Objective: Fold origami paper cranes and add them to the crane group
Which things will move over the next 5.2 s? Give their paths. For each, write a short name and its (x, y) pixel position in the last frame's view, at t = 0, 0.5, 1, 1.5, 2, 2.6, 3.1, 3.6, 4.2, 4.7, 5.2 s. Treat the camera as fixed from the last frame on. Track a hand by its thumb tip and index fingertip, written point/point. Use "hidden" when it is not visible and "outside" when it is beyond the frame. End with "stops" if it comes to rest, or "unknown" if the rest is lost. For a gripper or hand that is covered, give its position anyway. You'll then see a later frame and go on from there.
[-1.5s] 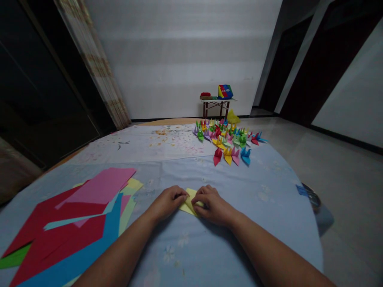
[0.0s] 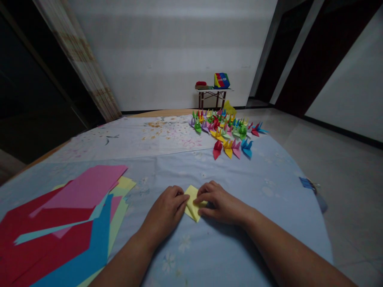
left hand: (187, 202)/(193, 200) (193, 209)/(194, 202) (192, 210)/(193, 199) (192, 214)/(192, 198) (192, 215)/(192, 199) (200, 234)/(193, 199) (197, 221)/(191, 199) (195, 225)/(192, 200) (200, 231)/(193, 202) (199, 234)/(194, 204) (198, 239)/(195, 208)
right hand: (200, 214)/(194, 206) (201, 214)/(194, 207) (201, 213)/(194, 207) (201, 213)/(194, 207) (201, 213)/(194, 207) (201, 213)/(195, 207) (200, 212)/(193, 205) (200, 213)/(191, 206) (199, 210)/(191, 198) (195, 211)/(188, 200) (193, 212)/(188, 201)

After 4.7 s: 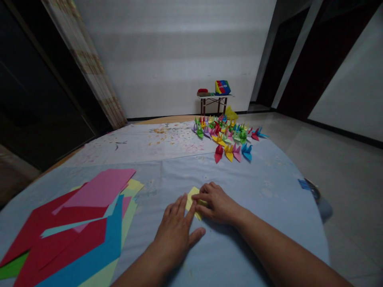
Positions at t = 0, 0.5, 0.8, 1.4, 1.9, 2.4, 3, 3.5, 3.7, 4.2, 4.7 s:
pale yellow folded origami paper: (194, 202) (194, 201) (195, 201) (193, 202) (193, 202) (197, 203) (196, 206) (197, 207) (196, 207) (195, 205) (196, 210)
left hand: (202, 231)/(197, 204) (200, 235)/(198, 208) (193, 234)/(196, 206) (196, 252)/(201, 213) (202, 246)/(205, 228) (196, 212)/(196, 206) (192, 208)/(191, 196) (193, 209)/(192, 196) (193, 206)/(191, 192) (193, 198)/(193, 197) (195, 200)/(192, 199)
right hand: (197, 210)/(192, 200) (196, 210)/(191, 201) (198, 215)/(191, 199) (200, 203)/(190, 200) (201, 205)/(190, 201) (200, 202)/(195, 188) (200, 206)/(198, 195) (199, 206)/(198, 195) (199, 202)/(197, 194) (197, 197)/(197, 195) (197, 200)/(197, 199)

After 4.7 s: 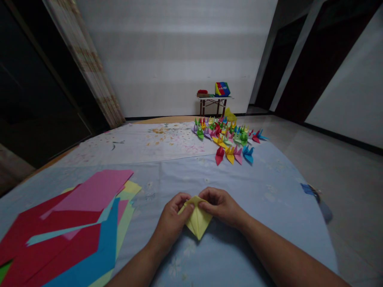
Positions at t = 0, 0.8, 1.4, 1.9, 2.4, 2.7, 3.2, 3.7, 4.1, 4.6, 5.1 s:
pale yellow folded origami paper: (198, 216) (201, 220) (201, 215) (202, 215) (201, 215) (202, 216) (202, 216) (202, 218) (201, 217) (198, 213) (201, 201)
left hand: (197, 205)/(194, 203) (195, 205)/(197, 206) (199, 206)/(199, 201) (199, 204)/(201, 204) (195, 201)/(202, 203) (199, 203)/(201, 202) (198, 205)/(200, 204) (198, 205)/(201, 207) (198, 205)/(199, 208) (194, 200)/(196, 195) (190, 202)/(189, 199)
right hand: (200, 205)/(199, 204) (200, 205)/(199, 206) (200, 202)/(201, 204) (202, 201)/(202, 206) (200, 201)/(201, 205) (201, 200)/(201, 206) (196, 207)/(199, 207) (201, 201)/(202, 211) (201, 202)/(202, 210) (201, 201)/(198, 198) (205, 188)/(207, 193)

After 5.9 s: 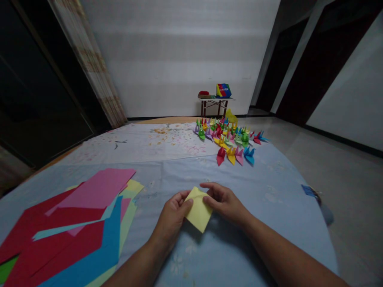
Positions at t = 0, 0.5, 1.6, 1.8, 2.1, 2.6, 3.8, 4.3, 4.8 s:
left hand: (196, 199)/(196, 191) (197, 215)/(204, 210) (200, 229)/(205, 210) (200, 230)/(205, 212) (204, 230)/(211, 224) (203, 231)/(211, 228) (203, 237)/(207, 238) unknown
right hand: (204, 198)/(199, 187) (209, 205)/(202, 200) (204, 208)/(203, 205) (203, 208)/(203, 205) (203, 208)/(203, 205) stops

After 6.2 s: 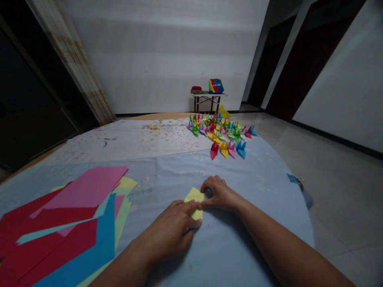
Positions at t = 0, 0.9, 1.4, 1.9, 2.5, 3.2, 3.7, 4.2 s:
left hand: (197, 229)/(202, 235) (192, 234)/(205, 233) (189, 216)/(197, 203) (185, 215)/(191, 212) (184, 206)/(189, 202) (190, 206)/(189, 208) (191, 218)/(196, 204) (193, 222)/(199, 203)
right hand: (200, 207)/(202, 193) (200, 195)/(202, 192) (199, 199)/(201, 193) (197, 197)/(196, 195) (198, 227)/(196, 214) (198, 224)/(192, 211) (201, 199)/(195, 195) (202, 199)/(197, 194)

